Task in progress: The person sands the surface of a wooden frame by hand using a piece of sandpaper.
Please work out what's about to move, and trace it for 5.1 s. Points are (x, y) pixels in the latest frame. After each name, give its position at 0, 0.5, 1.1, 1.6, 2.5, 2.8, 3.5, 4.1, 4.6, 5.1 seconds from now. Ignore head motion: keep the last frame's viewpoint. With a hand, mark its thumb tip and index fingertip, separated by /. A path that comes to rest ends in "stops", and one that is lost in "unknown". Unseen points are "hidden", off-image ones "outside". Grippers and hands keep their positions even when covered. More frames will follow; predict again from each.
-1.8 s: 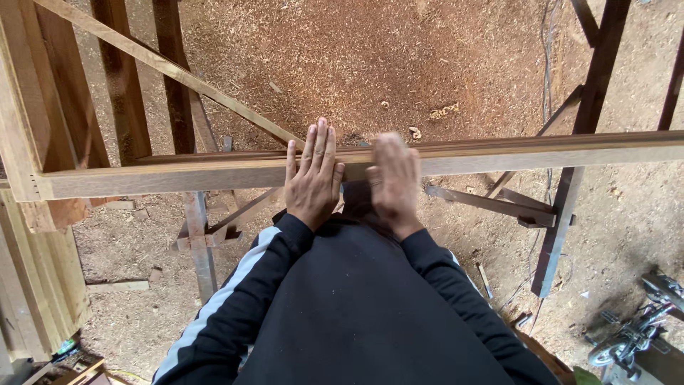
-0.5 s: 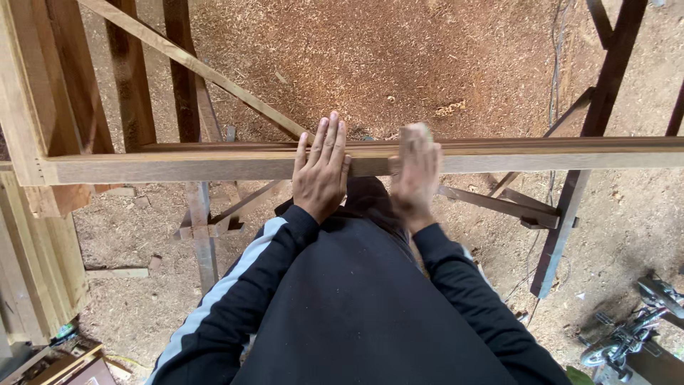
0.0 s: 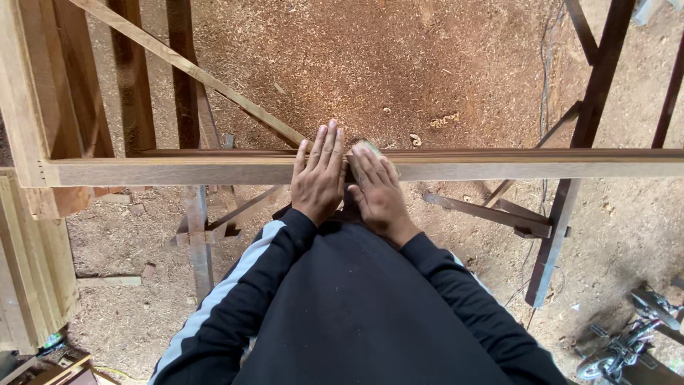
piece of sandpaper: (370, 154) (377, 157) (379, 154) (366, 152) (402, 156) (387, 163) (403, 168) (419, 169) (468, 145) (438, 151)
left hand: (344, 161)/(338, 130) (345, 161)/(339, 129) (343, 161)/(338, 130) (336, 161)/(338, 132) (334, 161)/(332, 136) (336, 159)/(334, 134) (348, 161)/(345, 138) (396, 179)/(395, 145) (400, 174)/(394, 142) (415, 165)/(406, 134)
right hand: (356, 185)/(358, 151) (364, 191)/(365, 159) (357, 187)/(365, 152) (346, 185)/(344, 152) (386, 180)/(385, 150) (377, 186)/(369, 160) (382, 195)/(379, 166) (403, 195)/(403, 165) (439, 178)/(450, 150) (418, 188)/(419, 159)

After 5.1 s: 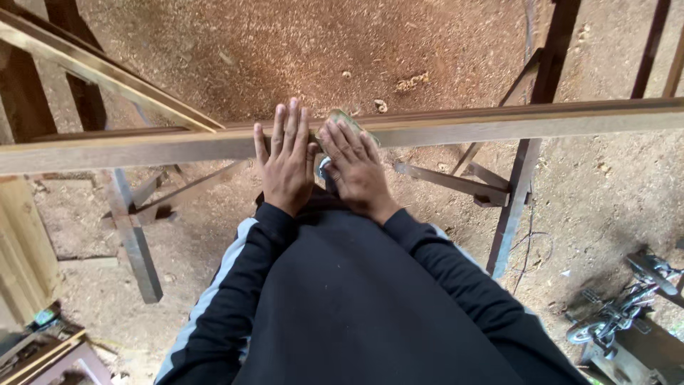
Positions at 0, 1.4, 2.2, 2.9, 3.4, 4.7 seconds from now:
piece of sandpaper: (345, 125) (370, 122) (422, 118) (430, 110) (421, 113) (464, 112)
left hand: (315, 144)/(303, 110) (332, 131)/(326, 99) (354, 132)/(349, 99) (355, 129)/(355, 99) (356, 131)/(358, 104) (380, 127)/(372, 107)
right hand: (328, 168)/(324, 136) (357, 154)/(352, 122) (400, 147)/(402, 115) (401, 138)/(414, 108) (399, 141)/(412, 111) (440, 134)/(455, 103)

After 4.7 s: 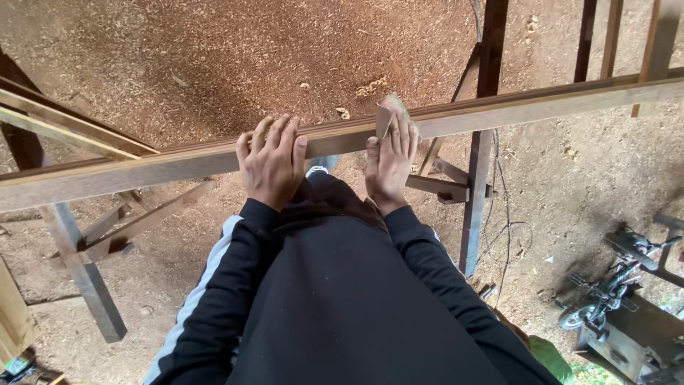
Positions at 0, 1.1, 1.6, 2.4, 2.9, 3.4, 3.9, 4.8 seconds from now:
piece of sandpaper: (390, 115) (380, 115) (372, 115) (395, 116) (386, 116) (396, 113) (357, 120) (366, 120)
left hand: (302, 137)/(294, 117) (331, 145)/(325, 109) (340, 146)/(333, 110) (354, 140)/(339, 105) (341, 139)/(329, 105) (338, 138)/(327, 104) (331, 139)/(318, 105) (306, 128)/(290, 105)
right hand: (369, 139)/(379, 107) (363, 144)/(376, 116) (359, 148)/(369, 114) (377, 148)/(380, 113) (364, 153)/(376, 114) (378, 143)/(388, 104) (340, 153)/(345, 116) (353, 160)/(348, 119)

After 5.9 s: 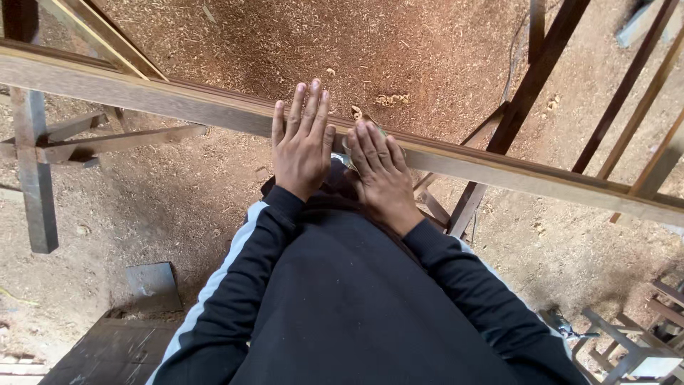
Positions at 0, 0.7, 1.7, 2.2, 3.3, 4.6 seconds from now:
piece of sandpaper: (367, 133) (346, 130) (294, 127) (298, 128) (283, 125) (243, 99)
left hand: (331, 128)/(324, 93) (302, 122)/(291, 84) (264, 118)/(250, 83) (241, 118)/(229, 81) (238, 119)/(231, 84) (204, 124)/(194, 83)
right hand: (345, 170)/(350, 131) (333, 168)/(328, 130) (284, 162)/(276, 121) (284, 160)/(279, 116) (269, 159)/(258, 116) (227, 139)/(216, 95)

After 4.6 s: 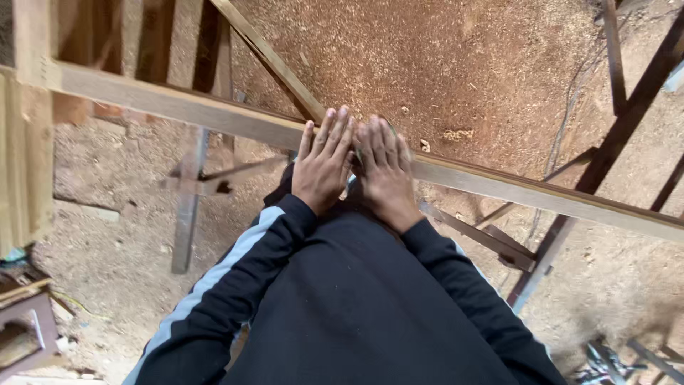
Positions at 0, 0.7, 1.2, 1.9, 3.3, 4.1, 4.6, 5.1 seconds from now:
piece of sandpaper: (383, 135) (358, 128) (352, 121) (345, 115) (325, 126) (327, 124) (325, 126) (335, 129)
left hand: (352, 155)/(350, 120) (319, 141)/(318, 105) (317, 137)/(314, 102) (311, 131)/(304, 97) (296, 136)/(286, 101) (293, 138)/(292, 101) (291, 134)/(293, 97) (297, 133)/(302, 97)
right hand: (358, 168)/(362, 130) (332, 158)/(337, 120) (324, 151)/(331, 113) (319, 153)/(324, 114) (303, 156)/(300, 116) (302, 161)/(305, 116) (293, 157)/(304, 114) (306, 155)/(322, 119)

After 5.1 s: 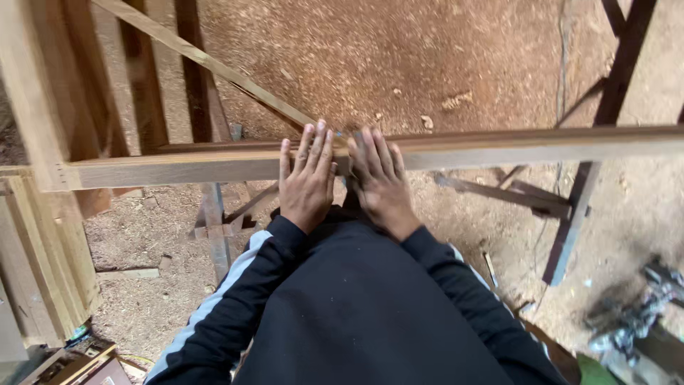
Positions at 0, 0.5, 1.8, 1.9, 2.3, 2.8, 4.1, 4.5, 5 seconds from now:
piece of sandpaper: (366, 148) (364, 160) (389, 151) (377, 152) (415, 145) (410, 141) (427, 146) (433, 145) (425, 145)
left hand: (332, 162)/(326, 129) (336, 165)/(331, 133) (353, 171)/(352, 139) (355, 172)/(353, 139) (362, 166)/(357, 133) (371, 163)/(360, 131) (396, 174)/(396, 144) (397, 168)/(394, 136) (387, 167)/(378, 135)
right hand: (346, 180)/(351, 143) (347, 178)/(359, 139) (374, 171)/(388, 137) (364, 173)/(378, 138) (389, 168)/(399, 134) (384, 168)/(390, 133) (406, 166)/(421, 135) (411, 170)/(424, 137) (408, 172)/(415, 137)

